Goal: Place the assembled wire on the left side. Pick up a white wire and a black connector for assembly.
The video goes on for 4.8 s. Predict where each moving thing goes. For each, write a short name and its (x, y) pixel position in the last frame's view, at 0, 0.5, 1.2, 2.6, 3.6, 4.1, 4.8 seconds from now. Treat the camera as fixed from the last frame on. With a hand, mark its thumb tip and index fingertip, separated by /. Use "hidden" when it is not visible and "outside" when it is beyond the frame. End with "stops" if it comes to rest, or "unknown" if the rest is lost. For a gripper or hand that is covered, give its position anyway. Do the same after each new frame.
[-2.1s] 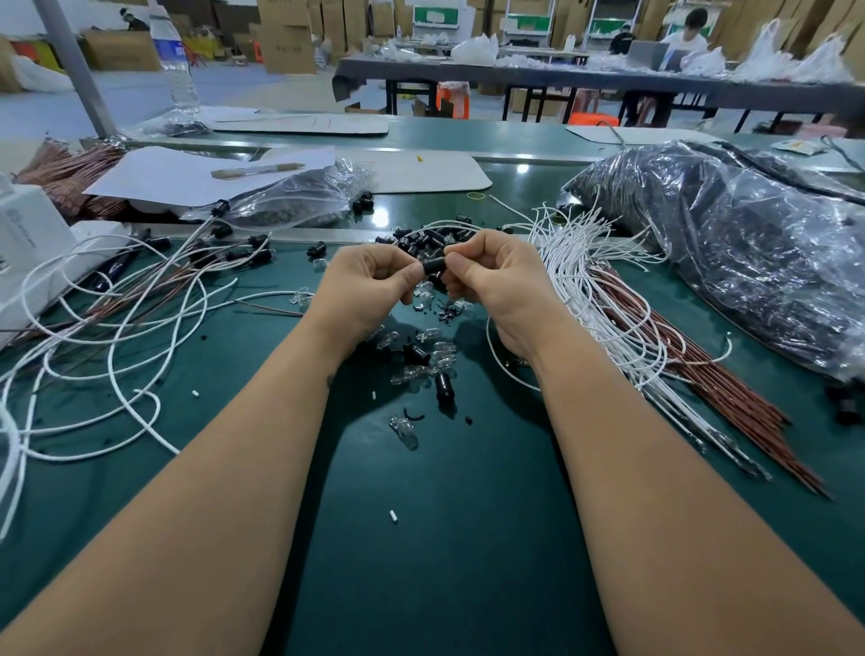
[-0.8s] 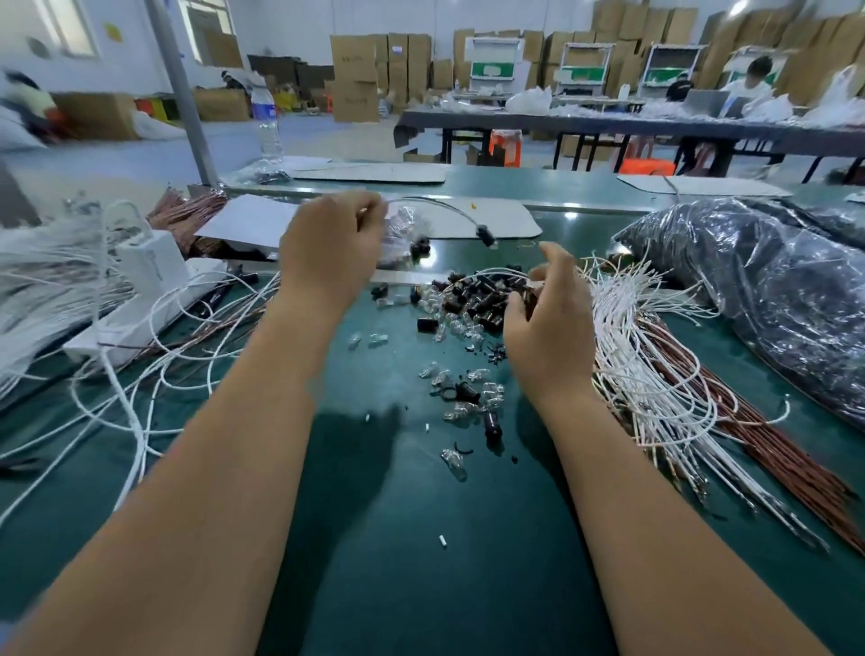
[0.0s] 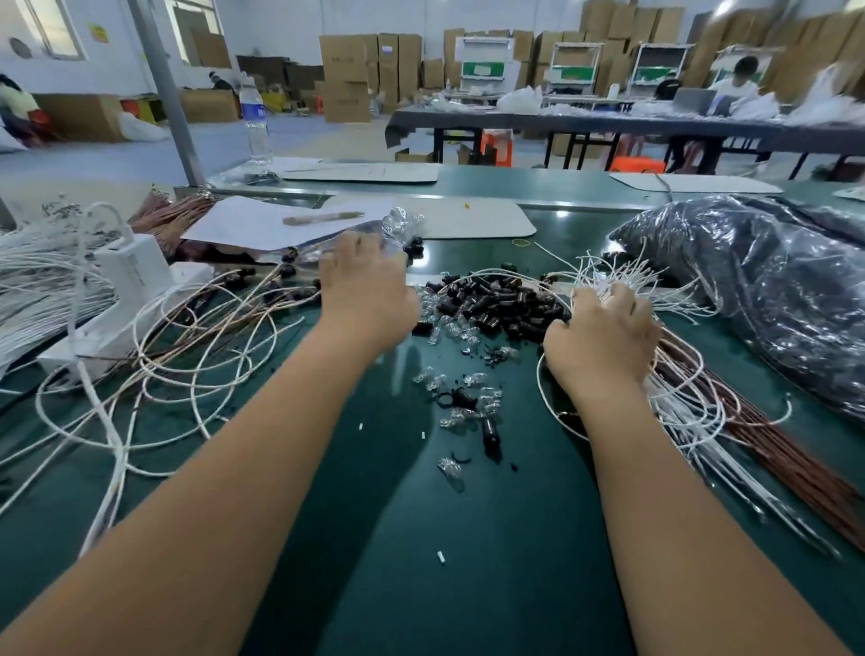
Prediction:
black connector: hidden (470, 302) (476, 294) hidden (454, 278) (453, 272) (465, 278)
white wire: hidden (575, 289) (499, 275) (483, 312) (500, 284) (484, 297) (490, 293)
left hand: (400, 291)/(395, 262) (475, 305)/(495, 289) (489, 286)/(511, 272) (465, 307)/(472, 295) (455, 286)/(470, 270) (450, 281)/(457, 265) (458, 284)/(466, 276)
right hand: (571, 326)/(581, 295) (605, 323)/(596, 304) (506, 279)/(529, 234) (503, 310)/(497, 318) (516, 294)/(508, 294) (505, 304)/(492, 309) (515, 300)/(500, 302)

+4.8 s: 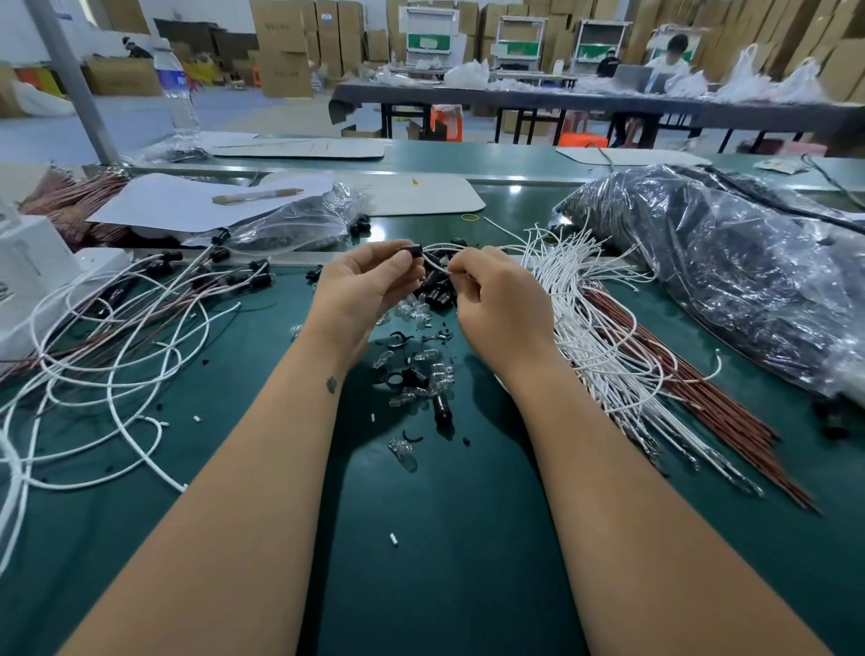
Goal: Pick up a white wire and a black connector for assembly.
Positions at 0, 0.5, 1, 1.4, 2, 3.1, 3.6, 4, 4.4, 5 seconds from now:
black connector: (412, 252) (410, 260) (420, 262) (429, 266) (500, 255) (450, 272) (439, 266) (419, 263) (431, 267) (441, 269)
white wire: (439, 266) (431, 273) (440, 265) (440, 266) (405, 252) (309, 323) (288, 328) (293, 348) (288, 354) (286, 365)
left hand: (405, 259)/(413, 250) (404, 260)/(408, 246) (420, 268)/(413, 239) (427, 280)/(423, 259) (314, 255)/(319, 254) (385, 259)/(400, 258) (414, 263)/(427, 257) (403, 270)/(415, 276) (414, 270)/(420, 269) (419, 276)/(430, 269)
right hand: (465, 273)/(451, 276) (459, 277)/(449, 286) (453, 267)/(450, 275) (436, 274)/(434, 259) (521, 261)/(511, 252) (473, 275)/(462, 267) (452, 267)/(448, 263) (450, 272)/(448, 267) (462, 256)/(454, 261) (459, 258)/(453, 263)

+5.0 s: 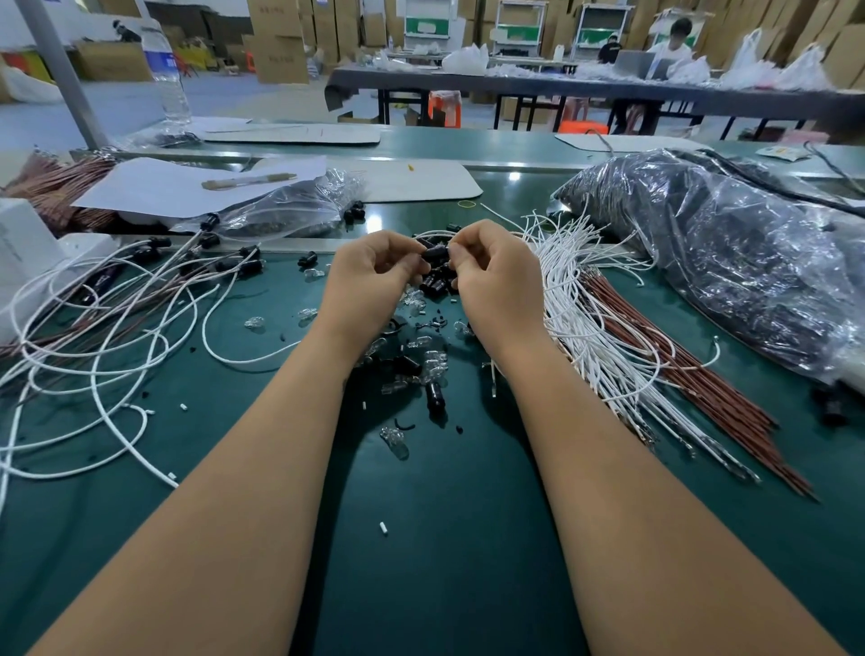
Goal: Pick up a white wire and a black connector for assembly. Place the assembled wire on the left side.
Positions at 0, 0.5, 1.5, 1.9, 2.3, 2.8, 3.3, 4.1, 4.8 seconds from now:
black connector: (435, 254) (434, 260) (452, 270) (464, 275) (478, 287) (481, 290) (383, 211) (429, 244) (416, 255)
white wire: (276, 353) (258, 367) (214, 409) (210, 407) (215, 407) (216, 412) (188, 437) (191, 438) (179, 443)
brown wire: hidden hidden hidden hidden hidden (618, 267) (547, 213) (524, 255) (560, 225)
left hand: (413, 262)/(424, 255) (421, 261)/(420, 263) (440, 269)/(441, 263) (453, 270)/(456, 268) (465, 281)/(468, 281) (468, 281)/(467, 287) (368, 217)/(368, 222) (410, 241)/(413, 242) (403, 250)/(413, 259)
right hand: (454, 243)/(448, 249) (451, 247)/(446, 255) (464, 241)/(467, 245) (647, 262)/(645, 256) (618, 294)/(630, 292) (633, 277)/(633, 267) (580, 203)/(577, 197) (431, 254)/(433, 253) (493, 225)/(490, 225)

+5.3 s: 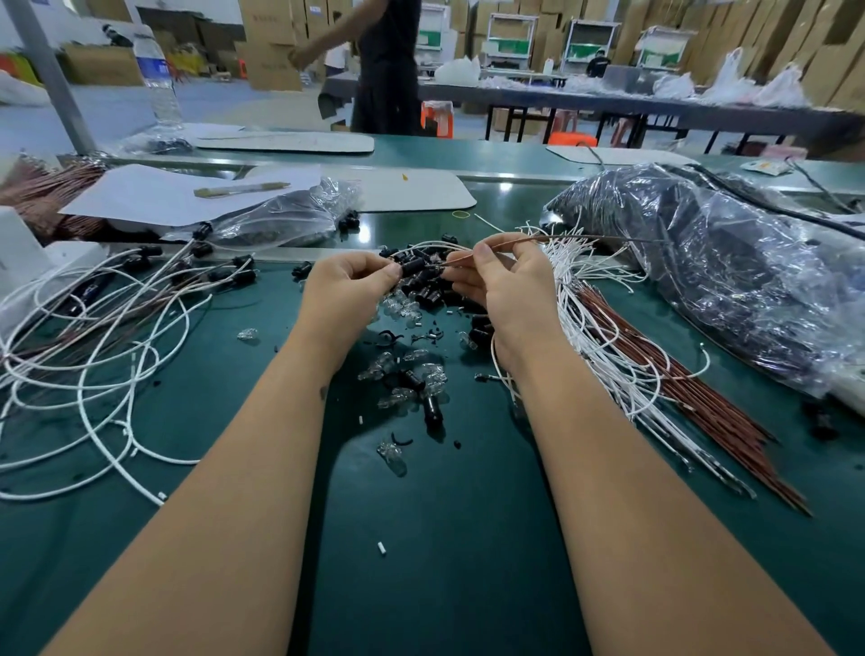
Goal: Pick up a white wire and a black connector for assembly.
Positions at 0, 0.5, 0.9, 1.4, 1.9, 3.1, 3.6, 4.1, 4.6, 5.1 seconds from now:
black connector: (412, 268) (416, 277) (423, 274) (460, 250) (431, 262) (427, 262) (431, 268) (434, 266) (427, 263) (397, 264)
white wire: (169, 460) (169, 460) (168, 458) (210, 411) (247, 381) (235, 393) (207, 441) (190, 452) (165, 455) (173, 457)
brown wire: (554, 235) (530, 237) (528, 254) (493, 250) (411, 262) (290, 329) (282, 340) (278, 354) (249, 365) (248, 364)
left hand: (397, 264)/(403, 275) (401, 269)/(405, 283) (409, 266)/(412, 276) (379, 259)/(381, 252) (409, 270)/(415, 233) (411, 271)/(419, 277) (419, 280)/(420, 280) (420, 278)/(416, 286) (414, 277)/(424, 273) (386, 273)/(390, 279)
right hand: (479, 247)/(476, 248) (459, 259)/(462, 254) (439, 267)/(439, 267) (464, 248)/(463, 247) (436, 264)/(437, 257) (468, 266)/(448, 250) (454, 264)/(447, 258) (453, 264)/(450, 263) (432, 266)/(442, 262) (421, 314)/(406, 310)

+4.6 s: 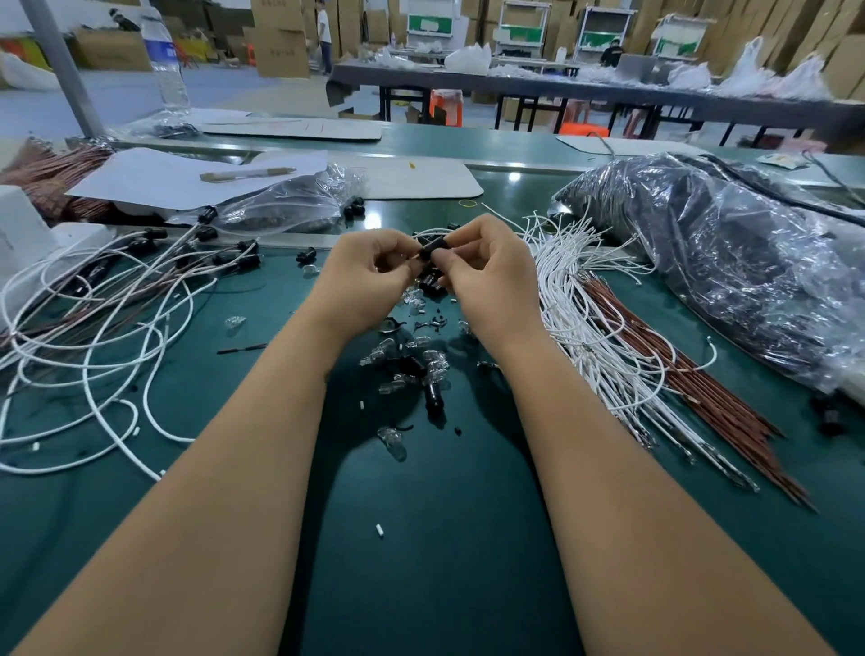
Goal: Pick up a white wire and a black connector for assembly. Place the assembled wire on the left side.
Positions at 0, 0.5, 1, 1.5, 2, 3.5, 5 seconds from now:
black connector: (432, 249) (402, 250) (431, 264) (430, 268) (430, 268) (436, 239) hidden
white wire: (169, 434) (177, 436) (189, 431) (184, 433) (182, 436) (185, 425) hidden
left hand: (419, 263)/(429, 259) (391, 258)/(395, 265) (417, 269)/(428, 276) (415, 274)/(423, 280) (416, 274)/(421, 281) (416, 242)/(434, 255) (403, 298)/(396, 238)
right hand: (438, 252)/(448, 248) (426, 301)/(411, 296) (459, 243)/(454, 239) (448, 254)/(448, 253) (449, 256)/(447, 264) (450, 231)/(451, 231) (513, 287)/(507, 264)

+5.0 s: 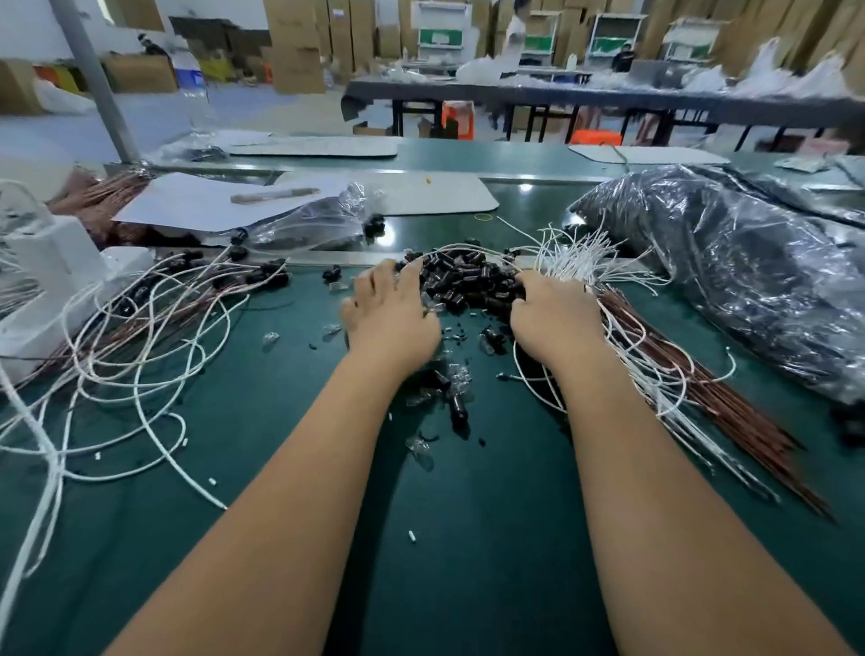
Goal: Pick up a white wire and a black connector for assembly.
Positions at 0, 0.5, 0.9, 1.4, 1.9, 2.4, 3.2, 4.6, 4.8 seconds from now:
black connector: hidden (371, 224) (394, 243) (422, 267) hidden hidden (419, 265) (433, 268) (440, 270)
white wire: hidden (475, 221) (472, 262) (491, 229) (458, 270) (453, 291) (466, 290) (451, 269) (451, 276)
left hand: (423, 313)/(415, 256) (400, 278)/(379, 220) (430, 264)/(463, 252) (409, 263)/(423, 272) (432, 273)/(435, 282) (440, 276)/(431, 307) (405, 268)/(420, 260) (423, 273)/(428, 267) (431, 273)/(432, 271)
right hand: (528, 301)/(522, 279) (539, 273)/(527, 270) (503, 265)/(489, 263) (568, 268)/(562, 228) (489, 266)/(481, 270) (475, 279)/(460, 275) (459, 275)/(453, 266) (458, 266)/(450, 275) (462, 270)/(448, 279)

